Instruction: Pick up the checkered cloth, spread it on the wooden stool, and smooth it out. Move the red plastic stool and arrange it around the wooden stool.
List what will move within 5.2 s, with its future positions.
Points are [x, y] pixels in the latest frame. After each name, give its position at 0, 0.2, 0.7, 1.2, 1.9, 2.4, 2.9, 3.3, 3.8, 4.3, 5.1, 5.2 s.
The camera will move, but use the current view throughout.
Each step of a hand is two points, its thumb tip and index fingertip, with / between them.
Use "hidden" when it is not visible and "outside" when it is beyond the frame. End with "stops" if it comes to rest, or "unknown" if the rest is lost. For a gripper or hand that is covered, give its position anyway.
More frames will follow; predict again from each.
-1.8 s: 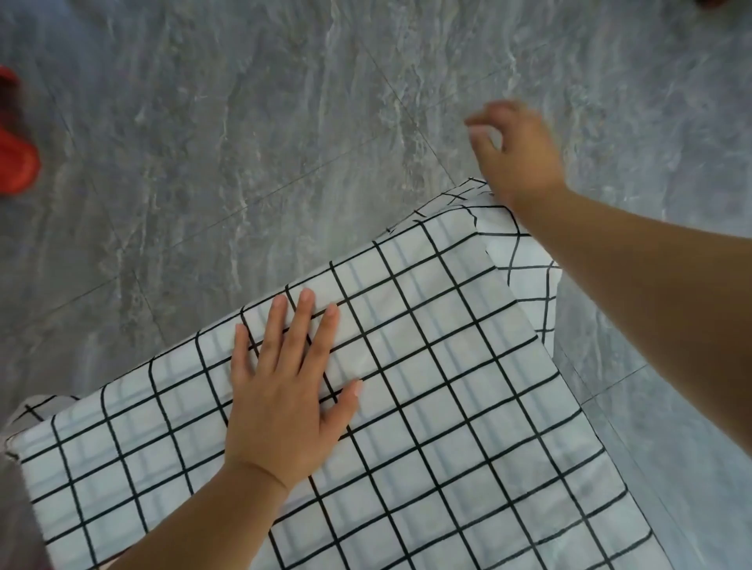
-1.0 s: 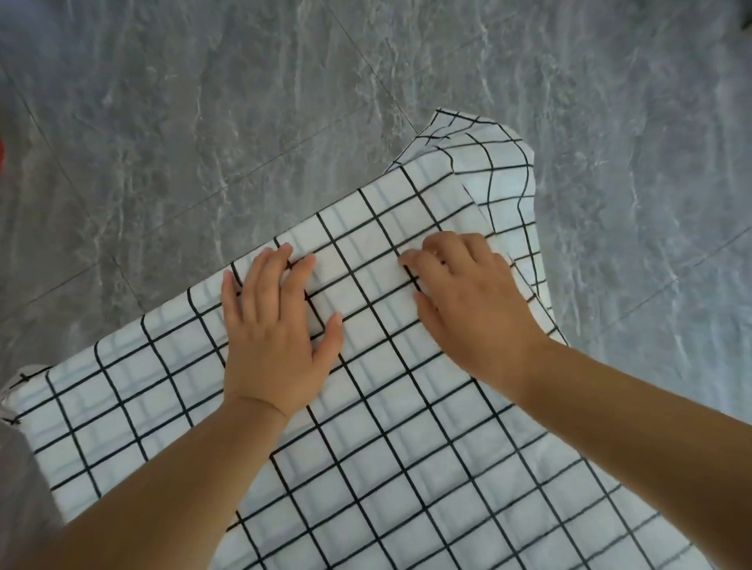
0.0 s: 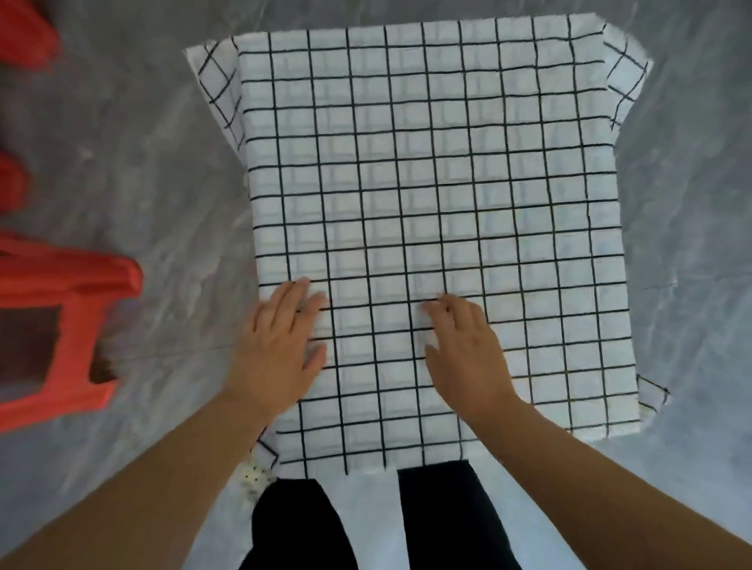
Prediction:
red stool with floral seat: [53, 329] [53, 329] [53, 329] [53, 329] [53, 329] [53, 329] [53, 329] outside outside [140, 276] [114, 279] [114, 279]
left hand: [322, 344]/[315, 300] [300, 389]/[295, 332] [222, 540]/[208, 471] outside outside outside outside outside outside outside outside outside
right hand: [435, 354]/[427, 310] [391, 390]/[382, 343] [267, 447]/[260, 390] [137, 567]/[124, 510] outside outside outside outside outside [33, 338]/[90, 259] outside outside

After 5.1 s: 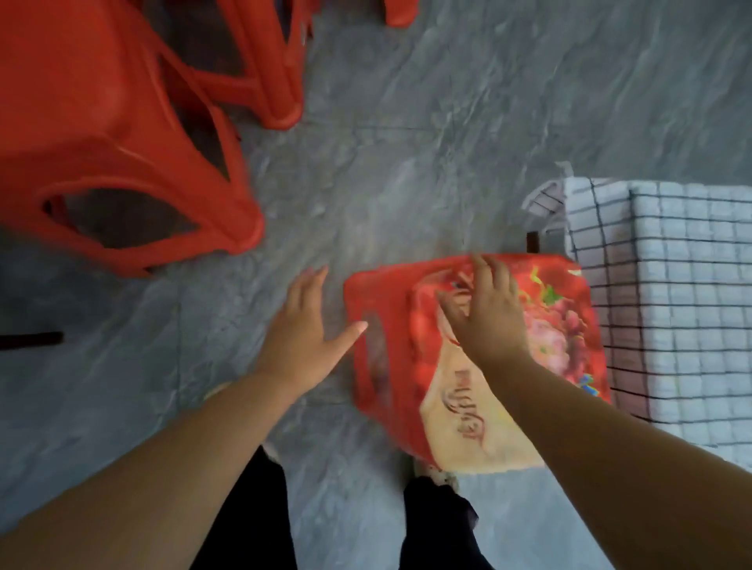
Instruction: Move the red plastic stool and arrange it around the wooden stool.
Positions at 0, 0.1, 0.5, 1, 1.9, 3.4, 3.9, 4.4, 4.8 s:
plain red plastic stool: [88, 106] [88, 106] [88, 106] [50, 99] outside hidden outside outside outside
left hand: [365, 319]/[321, 263] [276, 277]/[231, 218] outside outside unknown
right hand: [439, 291]/[473, 262] [353, 248]/[395, 221] [4, 45]/[76, 14] [50, 54]/[100, 6] unknown

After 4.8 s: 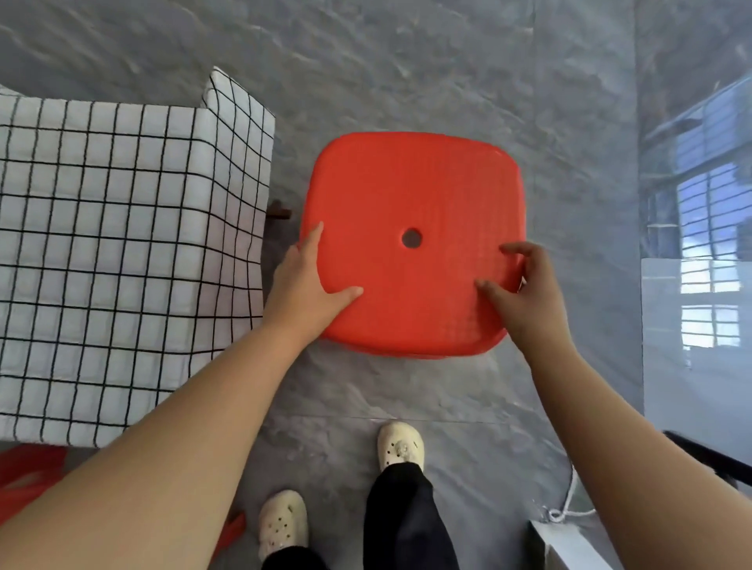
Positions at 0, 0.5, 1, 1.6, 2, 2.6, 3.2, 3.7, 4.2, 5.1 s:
plain red plastic stool: [411, 241] [394, 242] stops
left hand: [362, 285]/[317, 219] [290, 300]/[229, 221] unknown
right hand: [482, 281]/[504, 250] [446, 267]/[480, 213] unknown

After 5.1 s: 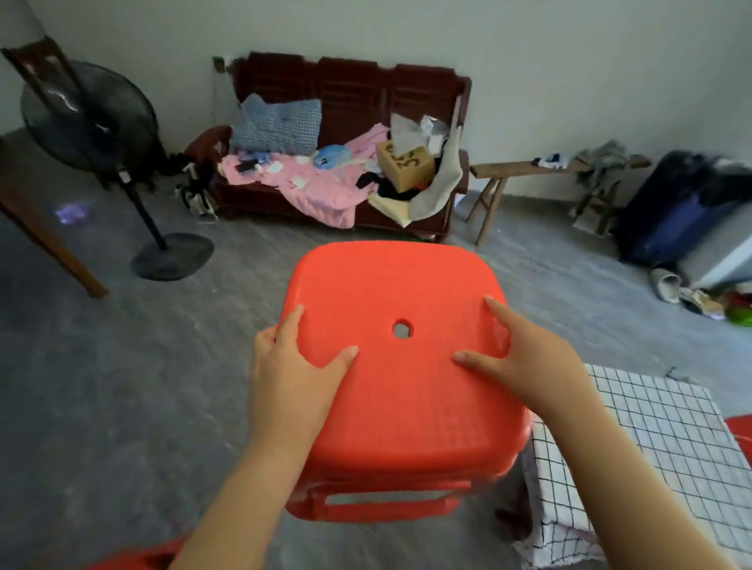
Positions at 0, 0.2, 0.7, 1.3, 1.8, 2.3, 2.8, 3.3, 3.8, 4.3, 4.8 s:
plain red plastic stool: [402, 350] [438, 316] [507, 243] [589, 249] [583, 320] [565, 340] [550, 335] stops
left hand: [357, 345]/[301, 297] [406, 277]/[370, 237] [507, 178]/[482, 153] [603, 186]/[605, 165] [603, 265]/[613, 258] [589, 288]/[599, 283] [622, 265]/[638, 262] [740, 248]/outside [463, 341]/[496, 384] [266, 513]/outside outside
right hand: [449, 354]/[482, 291] [482, 300]/[521, 261] [558, 203]/[590, 189] [628, 218]/[668, 221] [617, 292]/[650, 303] [596, 319]/[624, 327] [652, 287]/[663, 299] [716, 260]/[743, 287] [375, 343]/[337, 369] [198, 471]/[140, 494] outside

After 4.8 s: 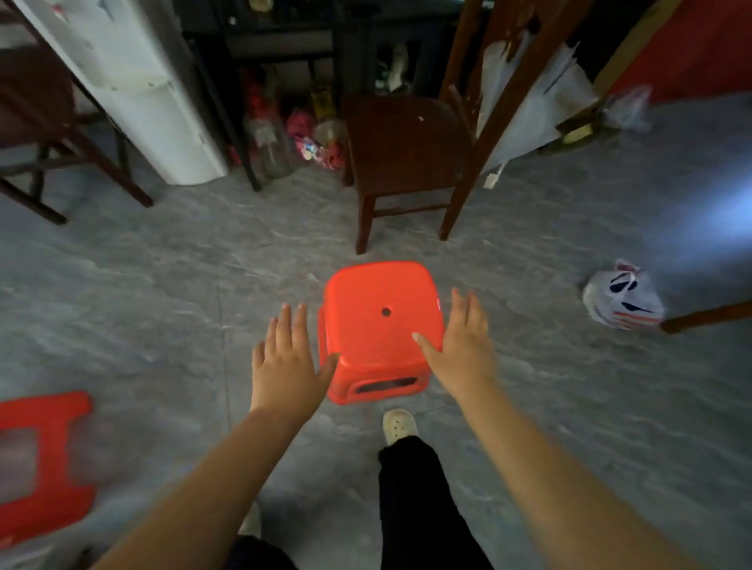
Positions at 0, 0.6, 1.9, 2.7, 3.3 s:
plain red plastic stool: [383, 323] [389, 330] [275, 510] outside outside
left hand: [334, 350]/[296, 303] [372, 322]/[340, 299] outside outside outside
right hand: [415, 328]/[461, 285] [403, 310]/[436, 280] outside/[231, 529] outside outside

